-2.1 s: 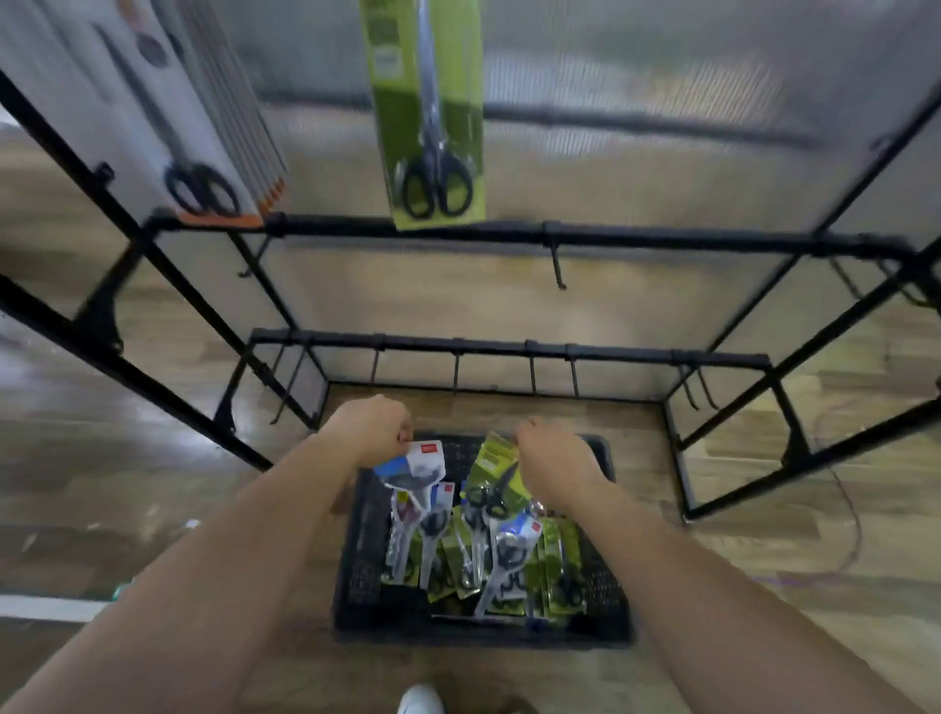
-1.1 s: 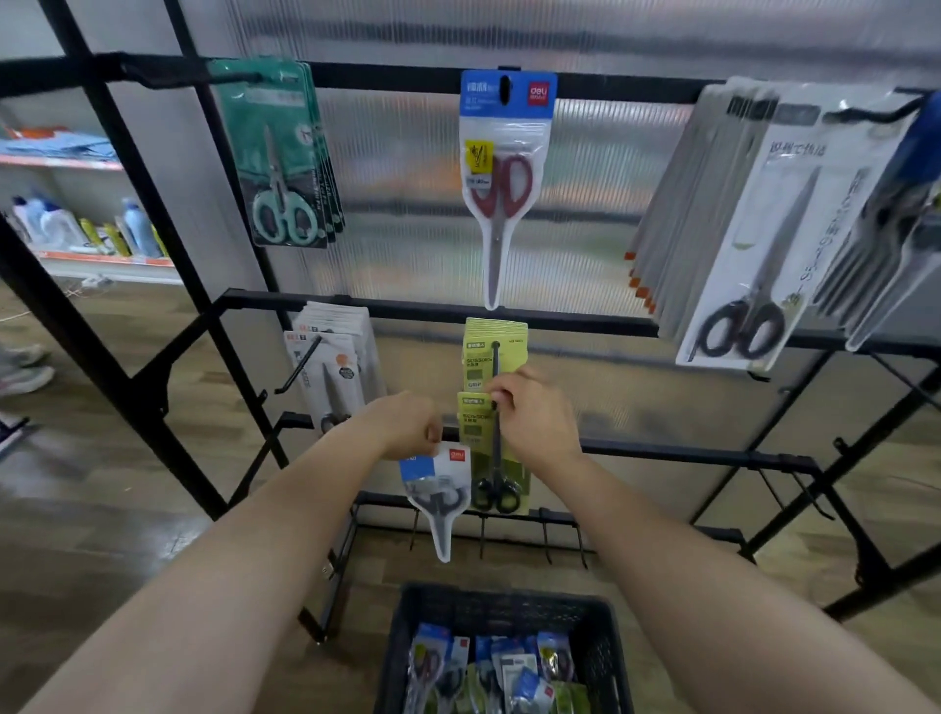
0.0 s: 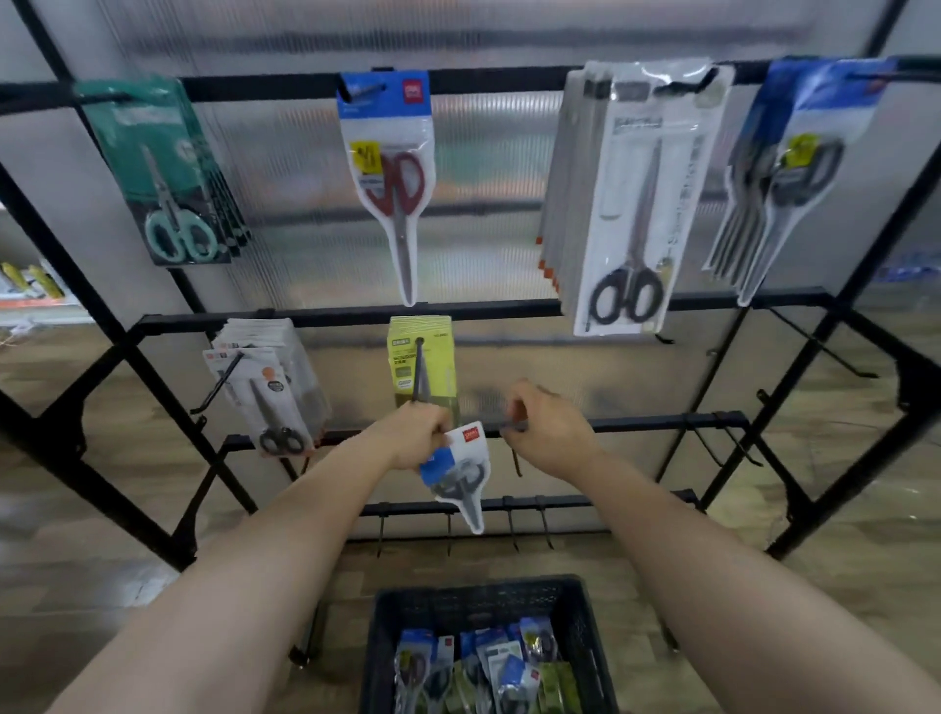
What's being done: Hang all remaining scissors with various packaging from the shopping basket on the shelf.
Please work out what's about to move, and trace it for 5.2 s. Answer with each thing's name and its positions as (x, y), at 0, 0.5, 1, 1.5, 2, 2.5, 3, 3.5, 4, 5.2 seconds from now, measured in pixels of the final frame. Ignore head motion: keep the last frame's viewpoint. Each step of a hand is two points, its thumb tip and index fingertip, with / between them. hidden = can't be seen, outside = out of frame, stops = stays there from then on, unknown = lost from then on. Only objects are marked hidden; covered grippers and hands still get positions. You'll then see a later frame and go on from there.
blue and white scissors pack: (462, 471) (622, 447) (833, 220) (853, 176) (828, 165) (790, 141) (788, 201) stops
left hand: (449, 436)/(446, 441) (645, 390)/(634, 399) outside outside outside/(935, 42) (808, 183)/(811, 120) (642, 431)/(627, 387) (484, 572)/(480, 531) (455, 679)/(452, 647) (451, 674)/(450, 663)
right hand: (503, 427)/(512, 417) (685, 410)/(716, 406) (874, 252)/(926, 175) (877, 200)/outside (851, 216)/(916, 139) (762, 239)/(791, 166) (663, 454)/(672, 402) (551, 573)/(562, 525) (539, 674)/(539, 638) (553, 674)/(553, 671)

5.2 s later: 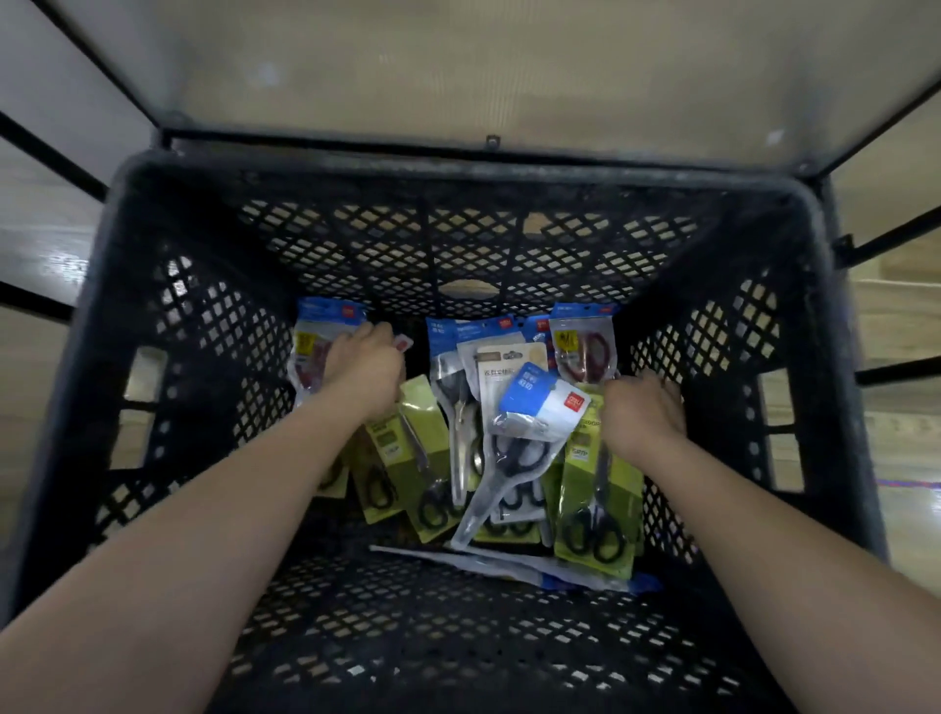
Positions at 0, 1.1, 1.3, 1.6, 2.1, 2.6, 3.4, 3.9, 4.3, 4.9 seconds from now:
blue and white scissors pack: hidden (330, 418) (330, 418) (330, 418) (330, 418) (330, 418) (330, 418) (330, 418) (330, 418) (394, 391)

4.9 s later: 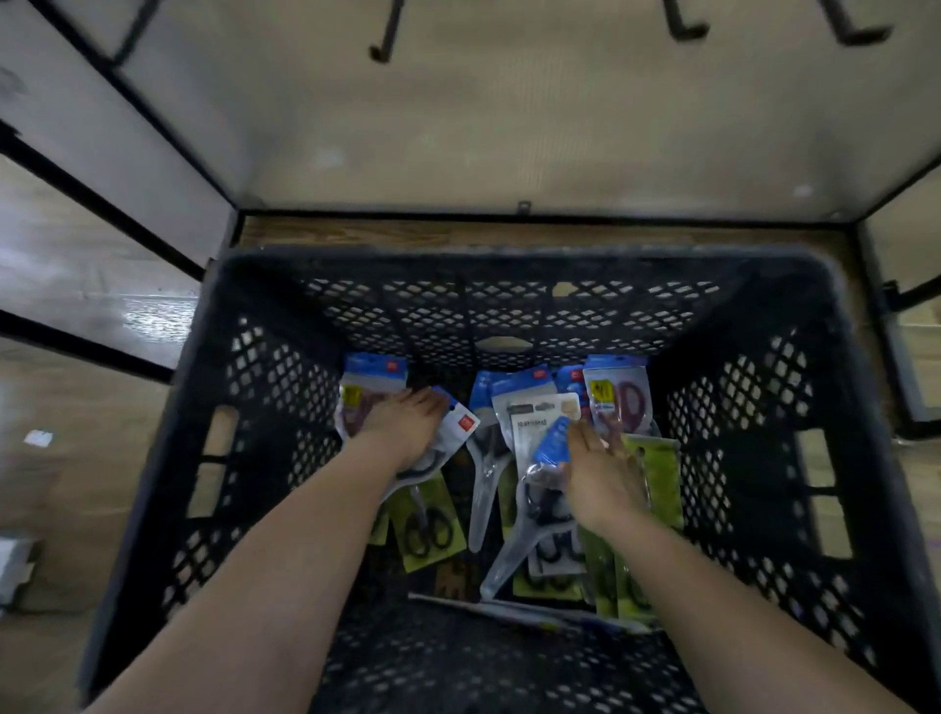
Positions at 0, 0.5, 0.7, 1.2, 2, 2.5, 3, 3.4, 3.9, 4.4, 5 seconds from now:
blue and white scissors pack: (434, 442) (428, 463) (396, 480) hidden hidden hidden hidden hidden hidden hidden hidden
left hand: (433, 430)/(446, 386) (427, 423)/(434, 419) (403, 424)/(402, 425) unknown
right hand: (570, 464)/(572, 414) (575, 449)/(576, 435) (578, 442)/(576, 443) unknown

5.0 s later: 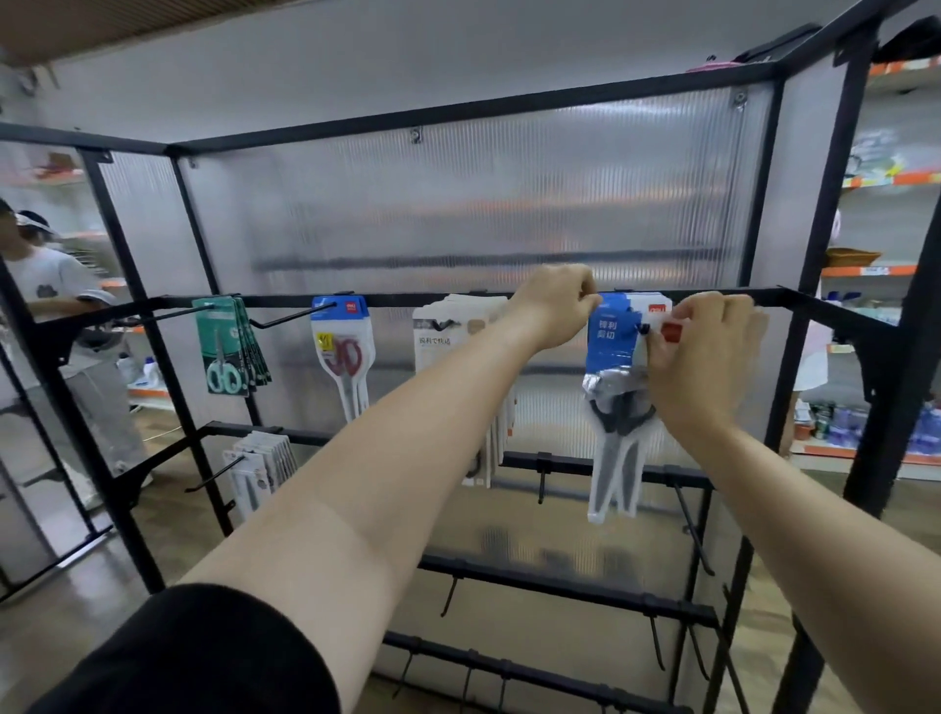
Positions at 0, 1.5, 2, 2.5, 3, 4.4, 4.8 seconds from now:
white scissors pack: outside outside outside outside outside (255, 666) (169, 608)
green scissors pack: hidden outside outside outside outside (315, 672) (216, 583)
left hand: (596, 291)/(589, 297) outside/(352, 670) outside outside outside (311, 642)/(308, 649) (244, 558)/(252, 562)
right hand: (655, 327)/(673, 314) (387, 710)/(416, 654) outside outside outside (389, 654)/(382, 657) (305, 530)/(303, 540)

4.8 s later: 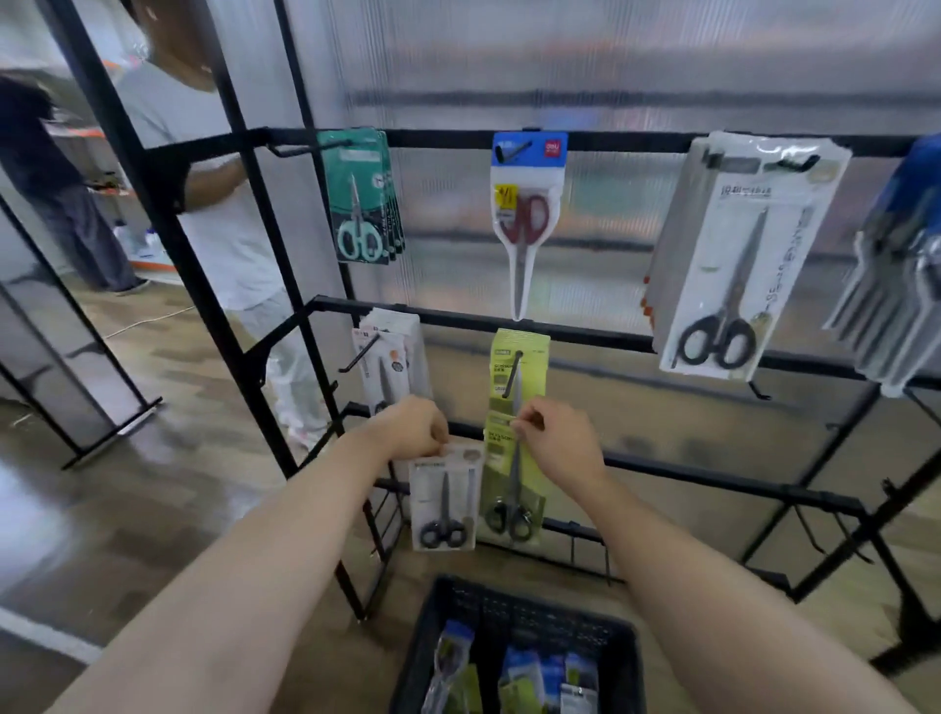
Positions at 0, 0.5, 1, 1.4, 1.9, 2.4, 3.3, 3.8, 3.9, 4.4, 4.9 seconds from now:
white scissors pack: (444, 501) (440, 463) (444, 456) (455, 462) (404, 496) (505, 443) (778, 300) (771, 230) (755, 245) hidden hidden
green scissors pack: (515, 478) (500, 435) (497, 415) (508, 397) stops
white scissors pack: (579, 701) (579, 701) (579, 701) (579, 701) (579, 701) (579, 701) (579, 701) (579, 701) (579, 701) (579, 701) outside
left hand: (438, 443)/(441, 447) (441, 418)/(443, 424) (450, 419)/(453, 419) (461, 424)/(466, 424) (406, 449)/(411, 452) (502, 368)/(513, 359) (780, 154)/(795, 144) (709, 275)/(734, 183) (689, 325)/(702, 244) (563, 560)/(574, 508) (504, 666)/(509, 624)
right hand: (514, 418)/(515, 429) (501, 385)/(496, 392) (509, 365)/(512, 367) (499, 365)/(510, 349) (458, 441)/(457, 438) (531, 373)/(531, 380) (839, 179)/(848, 166) (688, 323)/(761, 263) (671, 366)/(737, 307) (575, 570)/(591, 519) (539, 689)/(552, 656)

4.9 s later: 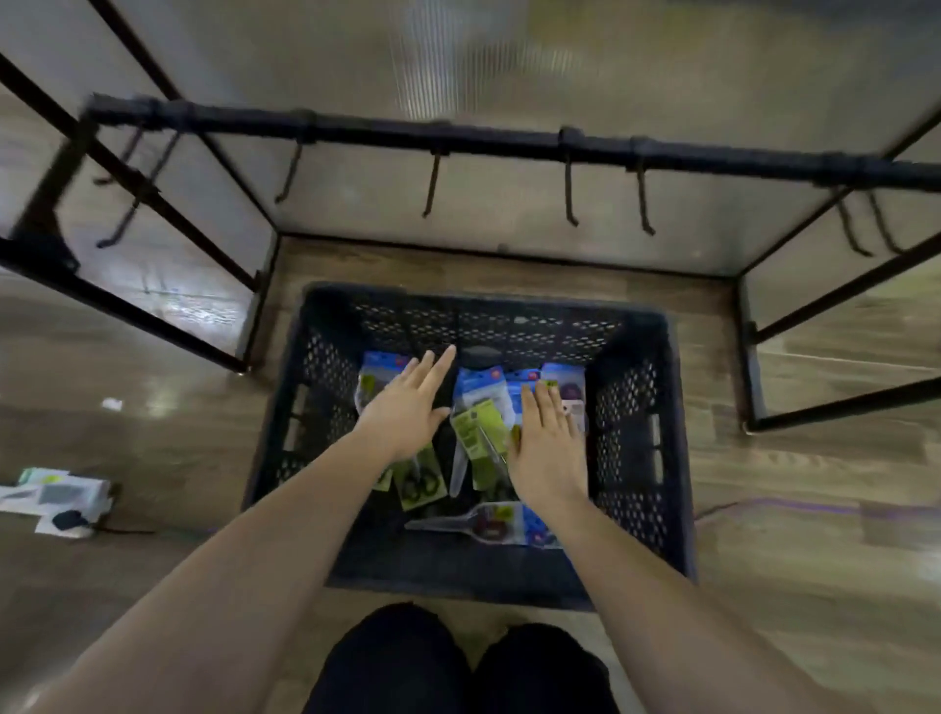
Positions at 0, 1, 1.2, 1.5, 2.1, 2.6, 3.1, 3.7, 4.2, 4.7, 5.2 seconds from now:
green scissors pack: (484, 445) (488, 457) (482, 432) (514, 295) hidden hidden hidden hidden hidden hidden hidden
white scissors pack: (619, 498) (554, 480) (552, 477) (664, 367) hidden hidden hidden hidden hidden hidden hidden
left hand: (447, 403)/(449, 342) (474, 437)/(470, 436) (468, 403)/(463, 410) (498, 237)/(495, 260) unknown
right hand: (509, 427)/(529, 377) (582, 464)/(572, 469) (582, 484)/(568, 484) (706, 317)/(668, 339) unknown

